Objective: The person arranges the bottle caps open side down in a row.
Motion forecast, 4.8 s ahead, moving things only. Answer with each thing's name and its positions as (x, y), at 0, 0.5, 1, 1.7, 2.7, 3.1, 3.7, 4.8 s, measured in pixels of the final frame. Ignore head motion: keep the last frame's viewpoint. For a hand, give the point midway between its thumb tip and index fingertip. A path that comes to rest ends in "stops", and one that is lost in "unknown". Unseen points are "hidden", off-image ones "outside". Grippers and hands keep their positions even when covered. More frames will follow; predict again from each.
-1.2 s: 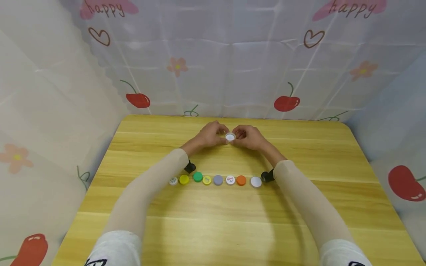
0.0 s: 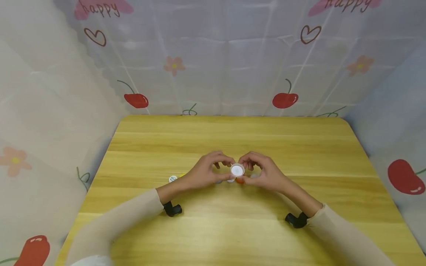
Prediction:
white translucent bottle cap: (238, 171) (236, 173) (236, 174) (232, 169) (227, 163) (231, 166) (233, 171) (272, 180)
left hand: (237, 172) (233, 177) (231, 175) (226, 170) (223, 166) (226, 169) (231, 174) (273, 180)
right hand: (241, 173) (239, 176) (240, 177) (236, 172) (232, 165) (234, 168) (236, 174) (272, 182)

